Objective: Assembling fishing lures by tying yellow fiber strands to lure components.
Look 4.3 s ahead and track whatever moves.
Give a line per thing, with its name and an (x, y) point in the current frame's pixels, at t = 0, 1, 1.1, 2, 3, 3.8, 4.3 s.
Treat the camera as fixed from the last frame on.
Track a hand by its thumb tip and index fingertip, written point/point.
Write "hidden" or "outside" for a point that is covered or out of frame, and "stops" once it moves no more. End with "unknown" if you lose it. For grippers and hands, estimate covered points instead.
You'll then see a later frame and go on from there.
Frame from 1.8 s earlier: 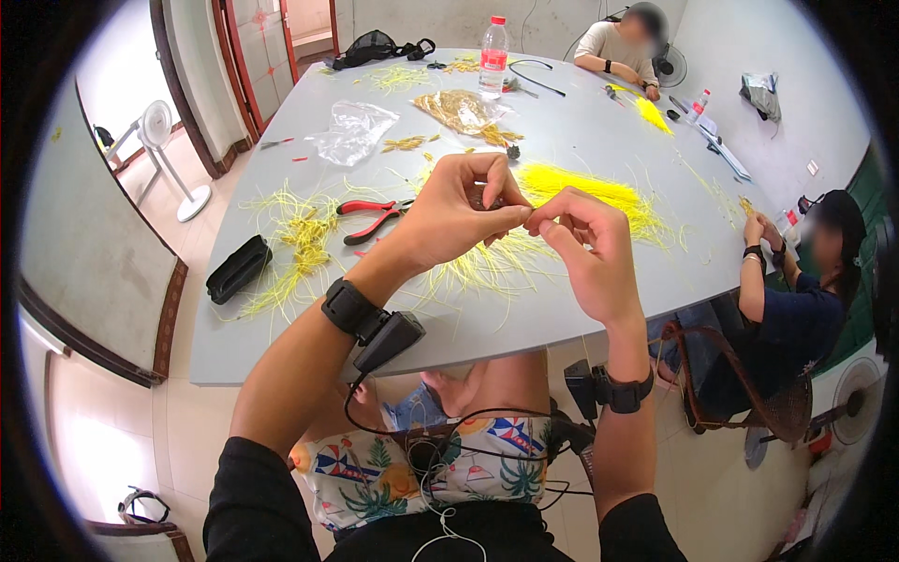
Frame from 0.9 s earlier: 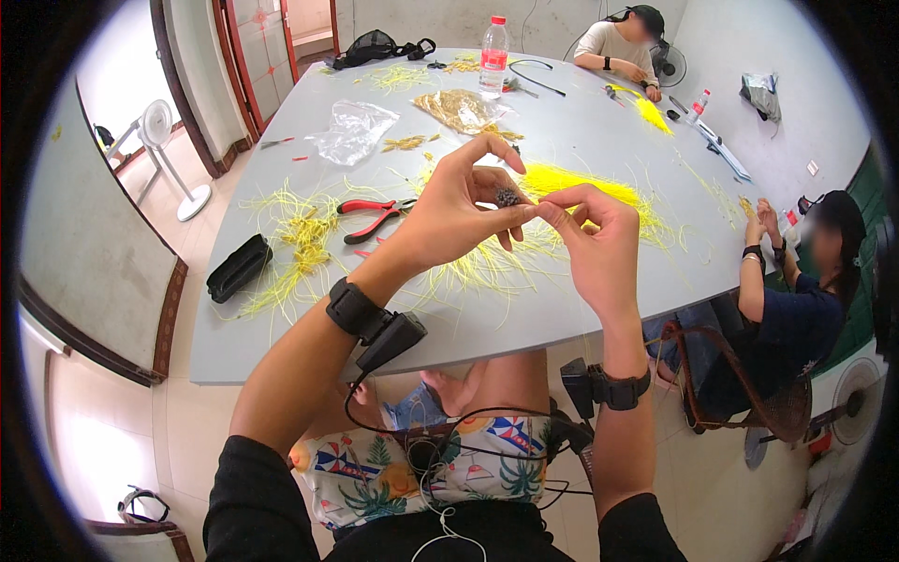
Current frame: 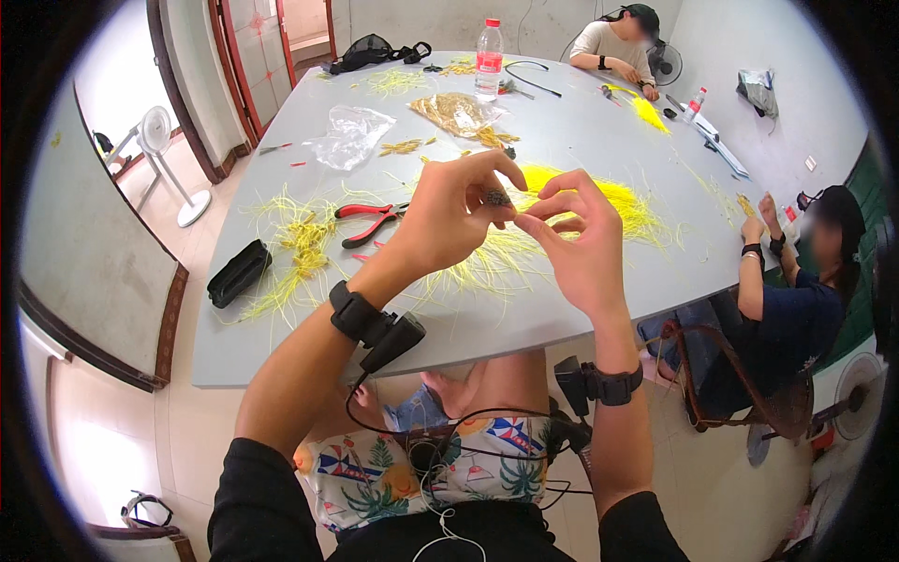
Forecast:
bundle of gray metal pins with red tip: (496, 201) (488, 192) (488, 193) (489, 188) (482, 189) (469, 186) hidden
yellow fiber strand: (517, 214) (516, 210) (516, 210) (531, 210) (519, 217) (523, 209) (464, 227)
left hand: (505, 212)/(517, 187) (499, 206)/(513, 193) (499, 206)/(513, 193) (509, 202)/(515, 186) (494, 204)/(500, 202) (516, 187)/(515, 190) (438, 190)/(428, 192)
right hand: (519, 215)/(542, 196) (529, 213)/(556, 211) (529, 213)/(558, 211) (555, 196)/(551, 204) (525, 223)/(535, 234) (526, 214)/(530, 226) (559, 295)/(564, 297)

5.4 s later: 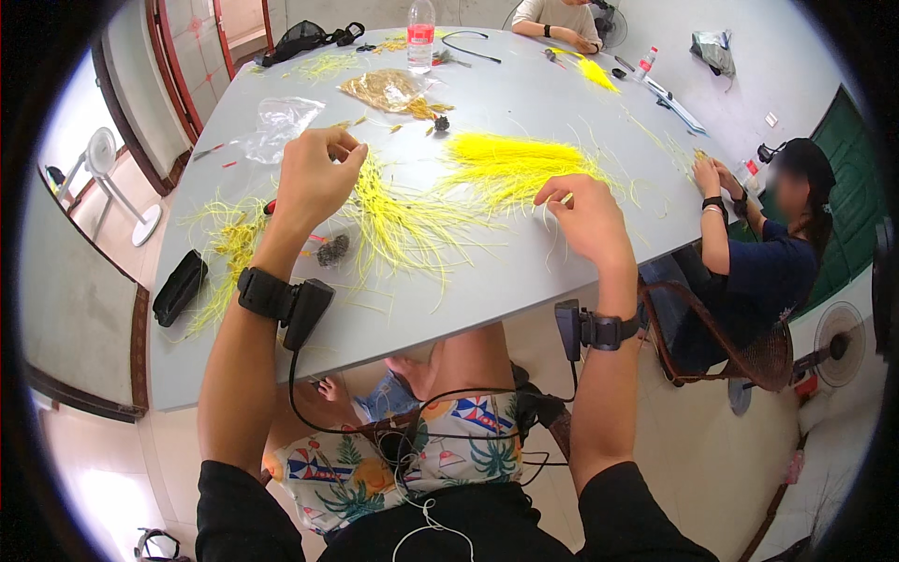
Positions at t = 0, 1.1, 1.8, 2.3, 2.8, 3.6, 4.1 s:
bundle of gray metal pins with red tip: hidden hidden (354, 161) (398, 182) (405, 177) (442, 182) (444, 187)
yellow fiber strand: hidden hidden (533, 177) (465, 180) (461, 188) stops
left hand: (363, 149)/(352, 151) (375, 149)/(368, 150) (390, 150)/(379, 152) (464, 180)/(462, 176) (453, 178)/(456, 134) (457, 200)/(459, 155) (458, 203)/(459, 165)
right hand: (556, 207)/(547, 200) (548, 212)/(546, 205) (532, 180)/(536, 176) (465, 178)/(470, 175) (469, 198)/(465, 190) (467, 186)/(467, 182) (459, 187)/(461, 187)

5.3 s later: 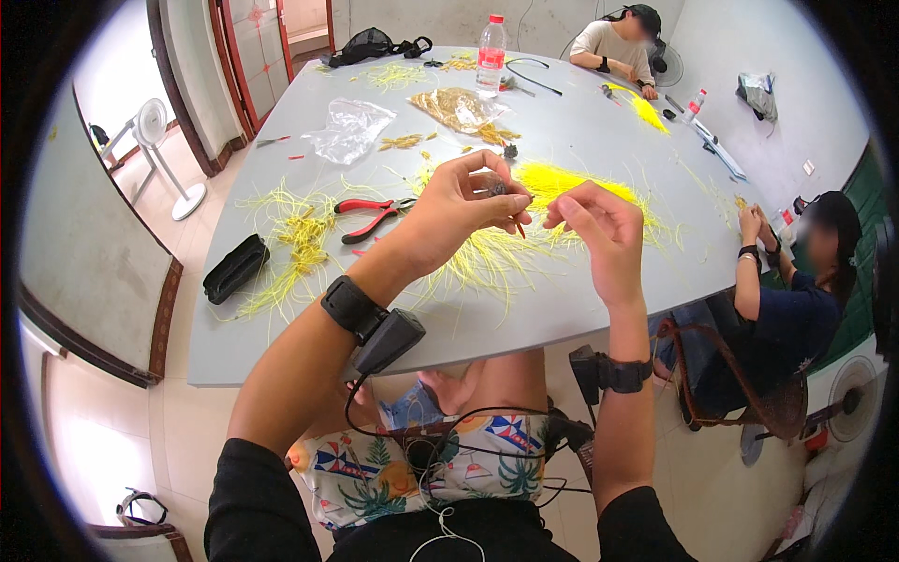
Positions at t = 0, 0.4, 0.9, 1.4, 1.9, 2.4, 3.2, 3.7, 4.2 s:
bundle of gray metal pins with red tip: (500, 194) (486, 184) (483, 182) (485, 188) (484, 194) (492, 202) (502, 203) (529, 209) (510, 199)
left hand: (526, 201)/(512, 186) (516, 189)/(501, 179) (514, 184)/(499, 176) (520, 192)/(493, 185) (521, 198)/(493, 190) (531, 207)/(496, 199) (534, 212)/(504, 196) (537, 228)/(537, 202) (512, 212)/(511, 213)
right hand: (559, 201)/(554, 206) (566, 214)/(543, 219) (561, 213)/(546, 219) (542, 226)/(545, 226) (544, 224)/(549, 228) (545, 225)/(550, 226) (535, 215)/(536, 217) (547, 206)/(545, 209) (533, 214)/(535, 217)

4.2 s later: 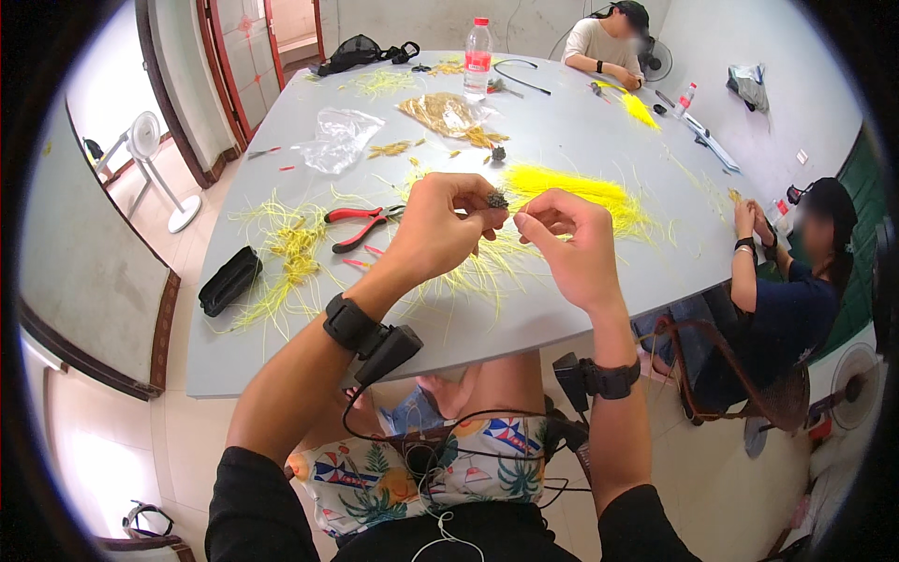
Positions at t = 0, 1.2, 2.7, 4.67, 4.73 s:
bundle of gray metal pins with red tip: (494, 202) (484, 260) stops
red and black pliers: (367, 221) (367, 221) (415, 187) (459, 191) (460, 193)
yellow fiber strand: (514, 216) (544, 203) (528, 206) (502, 214) (501, 217)
left hand: (499, 215)/(498, 216) (394, 178)/(400, 157) (412, 174)/(428, 194) (491, 197)/(494, 207) (493, 198)/(494, 210)
right hand: (519, 217)/(522, 220) (545, 204)/(547, 207) (539, 199)/(537, 206) (504, 236)/(510, 236) (505, 236)/(510, 236)

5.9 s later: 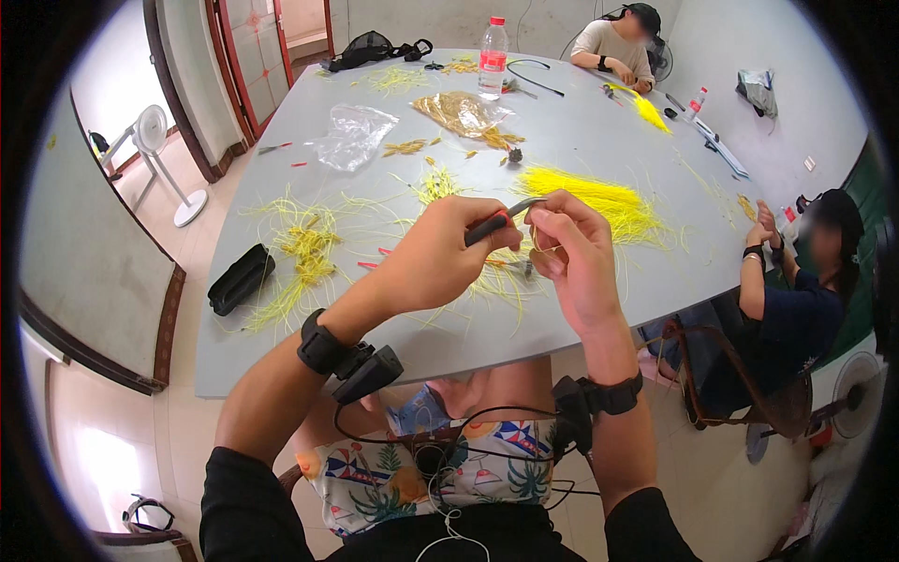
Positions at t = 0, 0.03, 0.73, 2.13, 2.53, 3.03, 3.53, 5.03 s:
red and black pliers: (499, 221) (499, 222) (489, 222) (451, 175) (426, 158) (397, 150) (450, 185) (387, 197)
yellow fiber strand: (535, 236) (535, 237) (533, 243) (499, 240) (472, 228) hidden hidden hidden
left hand: (514, 238)/(506, 237) (511, 238)/(502, 236) (480, 225)/(473, 222) (492, 208)/(473, 209) (461, 181)/(441, 186) (425, 164)/(410, 165) (472, 218)/(446, 209) (379, 214)/(379, 202)
right hand: (541, 211)/(535, 221) (540, 211)/(535, 223) (539, 220)/(535, 223) (505, 222)/(493, 235) (501, 227)/(493, 218) (474, 277)/(471, 267) (516, 221)/(514, 206) (616, 274)/(613, 260)

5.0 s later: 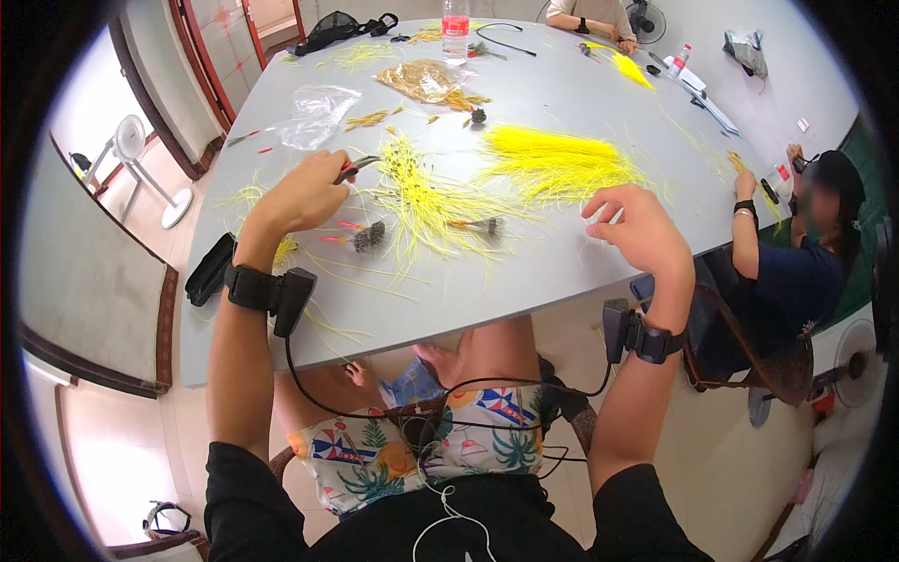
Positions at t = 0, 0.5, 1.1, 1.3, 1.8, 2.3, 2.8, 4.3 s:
bundle of gray metal pins with red tip: (480, 225) (480, 225) (480, 225) (477, 220) (487, 170) (481, 152) (502, 171) (500, 156)
red and black pliers: (347, 171) (346, 189) (337, 196) stops
yellow fiber strand: hidden hidden hidden hidden (580, 219) (561, 208) (528, 200) (541, 136)
left hand: (342, 189)/(343, 177) (347, 200)/(340, 181) (482, 224)/(480, 201) (476, 227)/(469, 215) (487, 177)/(476, 177) (489, 169)/(501, 148) (526, 208)/(526, 181) (512, 154)/(527, 128)
right hand: (592, 231)/(590, 217) (594, 197)/(596, 192) (625, 191)/(625, 187) (603, 202)/(598, 193) (583, 219)/(588, 216) (563, 207)/(565, 209) (531, 204)/(537, 194) (557, 135)/(549, 135)

